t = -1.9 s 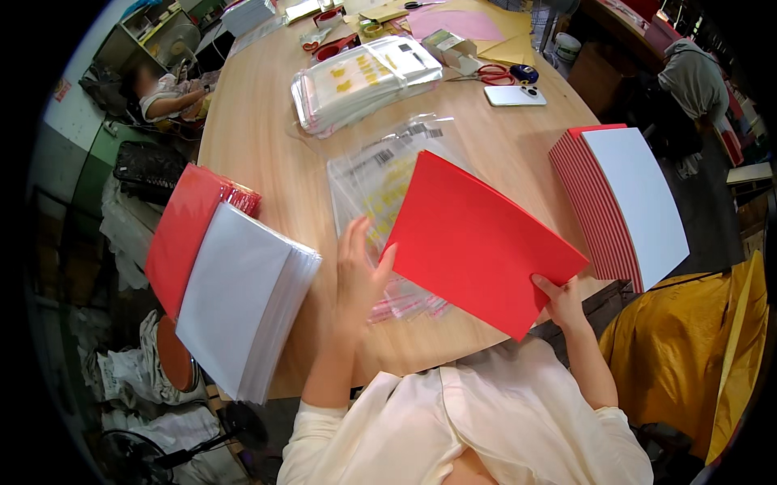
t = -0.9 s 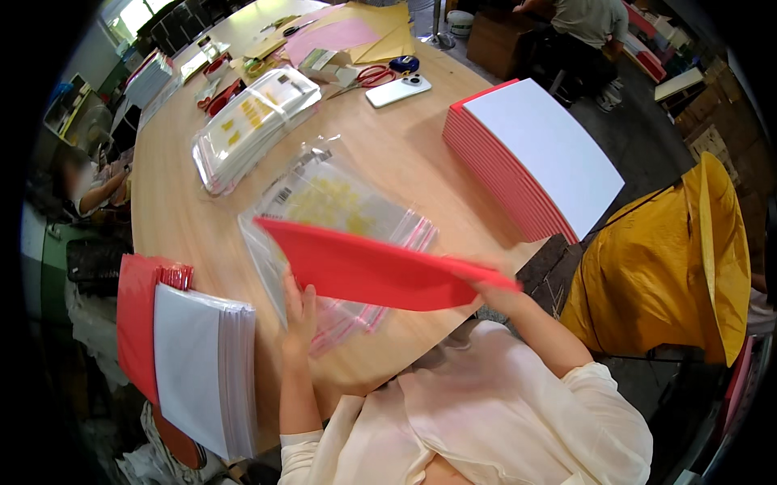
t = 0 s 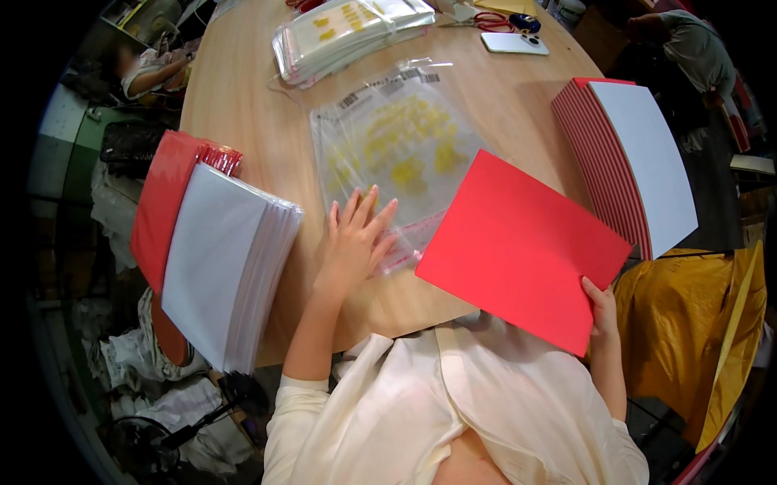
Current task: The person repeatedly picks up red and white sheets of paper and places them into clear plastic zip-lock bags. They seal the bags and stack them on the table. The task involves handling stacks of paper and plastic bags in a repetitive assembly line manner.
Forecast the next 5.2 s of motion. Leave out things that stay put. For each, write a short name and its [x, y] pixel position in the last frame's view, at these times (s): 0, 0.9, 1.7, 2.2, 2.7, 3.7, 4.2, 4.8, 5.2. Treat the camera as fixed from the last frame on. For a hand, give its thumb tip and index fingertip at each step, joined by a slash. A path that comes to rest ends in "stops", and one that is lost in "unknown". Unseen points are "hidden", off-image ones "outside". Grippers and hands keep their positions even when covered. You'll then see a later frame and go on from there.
red paper sheets: [522, 249] [496, 279] [491, 259] [494, 258] [497, 256] [495, 250] [484, 255] [478, 249] [485, 250]
clear plastic bag with yellow print: [395, 158] [400, 164] [397, 171] [389, 167] [389, 166] [390, 159] [378, 163] [365, 170] [363, 177]
left hand: [394, 240]/[393, 203] [379, 220]/[380, 207] [380, 257]/[379, 249] [386, 270]/[381, 254] [387, 271]/[382, 257] [384, 265]/[381, 256] [390, 253]/[397, 247] [387, 243]/[397, 237] [392, 243]/[402, 239]
right hand: [585, 278]/[582, 263] [564, 289]/[557, 273] [552, 285]/[547, 274] [553, 284]/[552, 270] [557, 286]/[554, 275] [556, 289]/[561, 270] [542, 283]/[540, 271] [538, 278]/[534, 266] [544, 281]/[543, 265]

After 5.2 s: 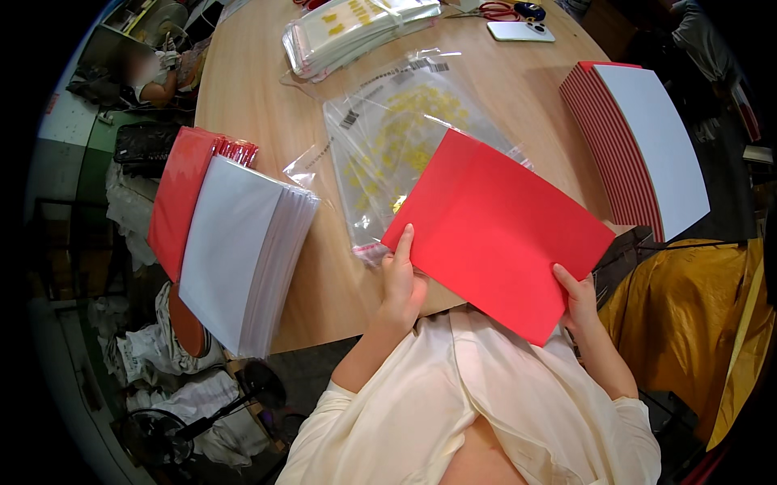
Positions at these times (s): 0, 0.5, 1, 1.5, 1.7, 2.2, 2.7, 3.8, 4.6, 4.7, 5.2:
red paper sheets: [498, 233] [504, 231] [565, 166] [605, 10] outside outside outside [456, 115] [435, 166] stops
clear plastic bag with yellow print: [376, 164] [393, 167] [396, 162] [451, 132] [439, 123] [466, 151] [444, 137] [454, 121] [439, 171] stops
left hand: [406, 227]/[416, 224] [437, 244]/[449, 242] [424, 125]/[423, 94] [426, 86]/[422, 82] [400, 57]/[397, 46] [394, 48]/[383, 35] [355, 54]/[348, 44] [326, 116]/[299, 98] [451, 268]/[432, 236] [452, 270]/[429, 236] [444, 265]/[422, 237]
right hand: [557, 264]/[556, 248] [568, 258]/[566, 242] [657, 170]/[652, 149] unknown

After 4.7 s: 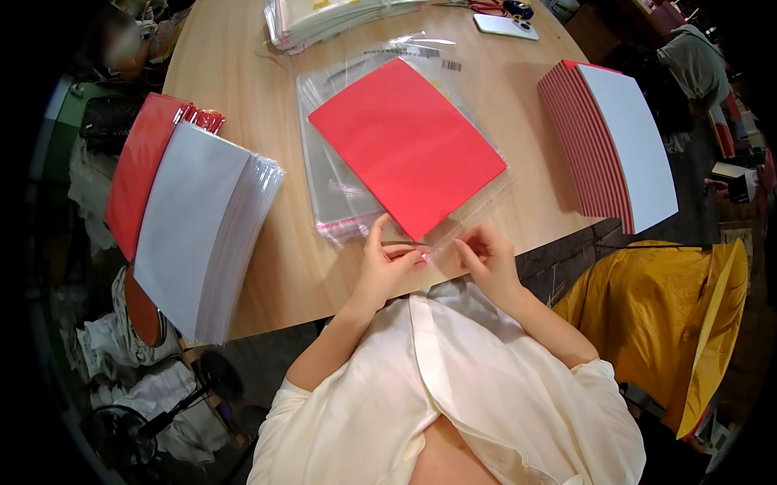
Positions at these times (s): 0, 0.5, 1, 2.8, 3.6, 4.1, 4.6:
red paper sheets: [407, 145] [407, 145] [407, 145] [393, 156] [388, 153] [388, 114] [163, 121]
clear plastic bag with yellow print: [410, 150] [410, 153] [411, 155] [394, 156] [388, 153] [389, 114] [166, 120]
left hand: [419, 251]/[395, 217] [411, 246]/[388, 218] [408, 257]/[405, 247] [354, 245]/[348, 246] [410, 255]/[392, 207] [394, 251]/[398, 231] [128, 219]/[123, 205]
right hand: [457, 247]/[458, 241] [434, 258]/[434, 250] [429, 258]/[430, 251] [483, 199]/[489, 198] [446, 128]/[450, 116] [439, 100]/[427, 92] [401, 156]/[387, 116]

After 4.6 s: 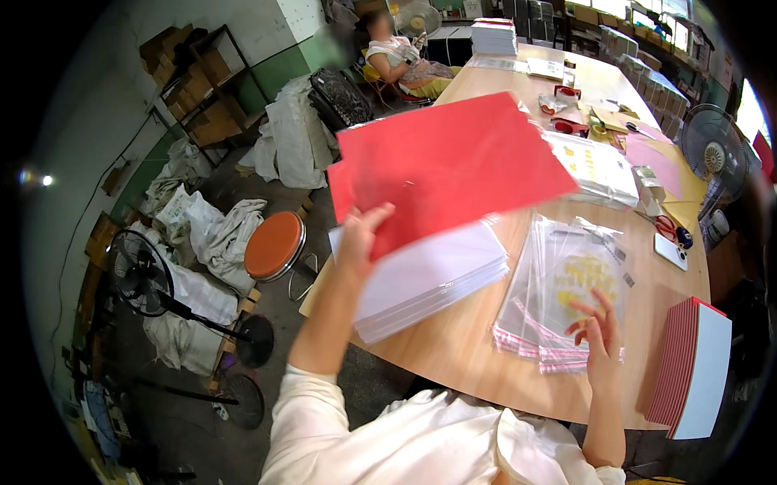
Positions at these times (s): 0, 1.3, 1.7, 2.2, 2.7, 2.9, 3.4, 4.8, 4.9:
red paper sheets: [443, 167] [378, 160] stops
clear plastic bag with yellow print: [443, 167] [378, 160] stops
left hand: [391, 207]/[387, 192] [407, 223]/[397, 188] [587, 379]/[600, 368] [662, 397]/[677, 372] [672, 396]/[689, 364] [672, 396]/[689, 364] [671, 397]/[691, 364] [691, 398]/[695, 383] [693, 396]/[699, 382]
right hand: [589, 319]/[593, 291] [691, 372]/[694, 364] [686, 378]/[695, 376] [696, 376]/[698, 373] [701, 374]/[698, 376] [701, 373]/[698, 376] [701, 373]/[698, 375] [688, 411]/[710, 386] [680, 432]/[709, 406]

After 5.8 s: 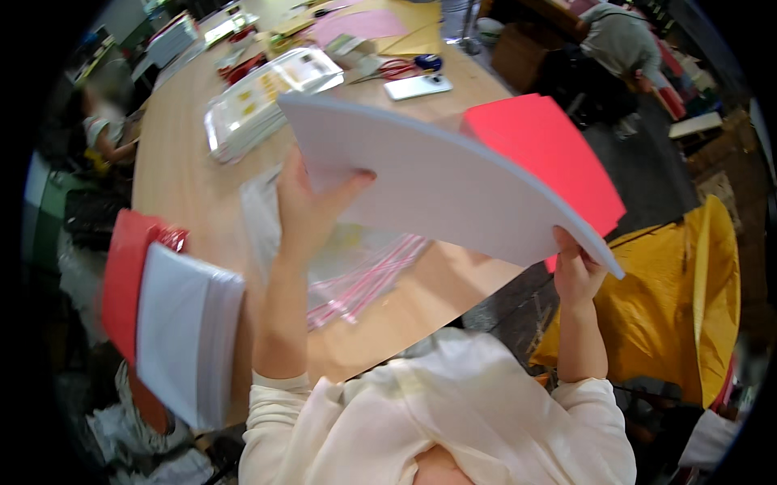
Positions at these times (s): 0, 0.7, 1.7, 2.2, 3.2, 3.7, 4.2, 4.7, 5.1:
white paper sheets: [443, 184] [379, 253] [437, 299] [421, 310] [416, 294] stops
clear plastic bag with yellow print: [346, 249] [346, 249] [308, 223] [313, 221] [295, 235] [299, 232] [300, 231] [300, 229] [302, 235]
left hand: [369, 179]/[330, 135] [318, 255]/[302, 232] [321, 265]/[319, 252] [309, 267]/[310, 259] [314, 310]/[284, 281] [321, 309]/[286, 283] [309, 307]/[286, 290] [312, 306]/[288, 293] [329, 314]/[304, 293]
right hand: [557, 232]/[557, 217] [457, 271]/[450, 257] [502, 324]/[495, 314] [485, 329]/[478, 320] [471, 321]/[469, 313] [474, 320]/[470, 314] [474, 319]/[471, 311] stops

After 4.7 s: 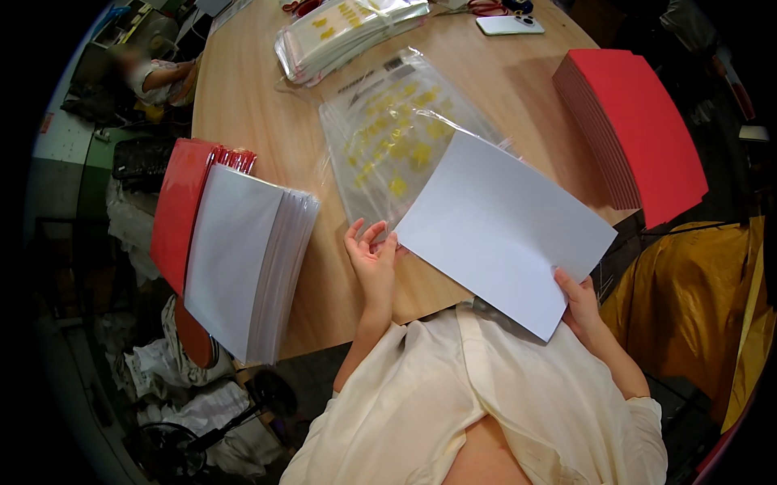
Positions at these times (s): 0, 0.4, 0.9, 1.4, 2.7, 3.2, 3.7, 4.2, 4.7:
white paper sheets: [505, 230] [504, 233] [516, 223] [511, 217] [540, 237] [539, 230] [527, 223] [544, 208] [564, 79]
clear plastic bag with yellow print: [398, 139] [398, 147] [399, 154] [401, 155] [421, 168] [423, 166] [427, 169] [430, 172] [413, 149]
left hand: [391, 234]/[364, 219] [409, 244]/[384, 220] [449, 251]/[438, 203] [459, 267]/[441, 210] [496, 224]/[498, 176] [502, 232]/[500, 175] [496, 259]/[491, 201] [469, 175]/[471, 113] [430, 119]/[429, 108]
right hand: [557, 269]/[554, 260] [560, 268]/[558, 256] [575, 253]/[569, 241] [565, 247]/[559, 236] [591, 272]/[587, 258] [587, 266]/[582, 252] [582, 259]/[577, 248] [607, 240]/[600, 230] [711, 59]/[644, 15]

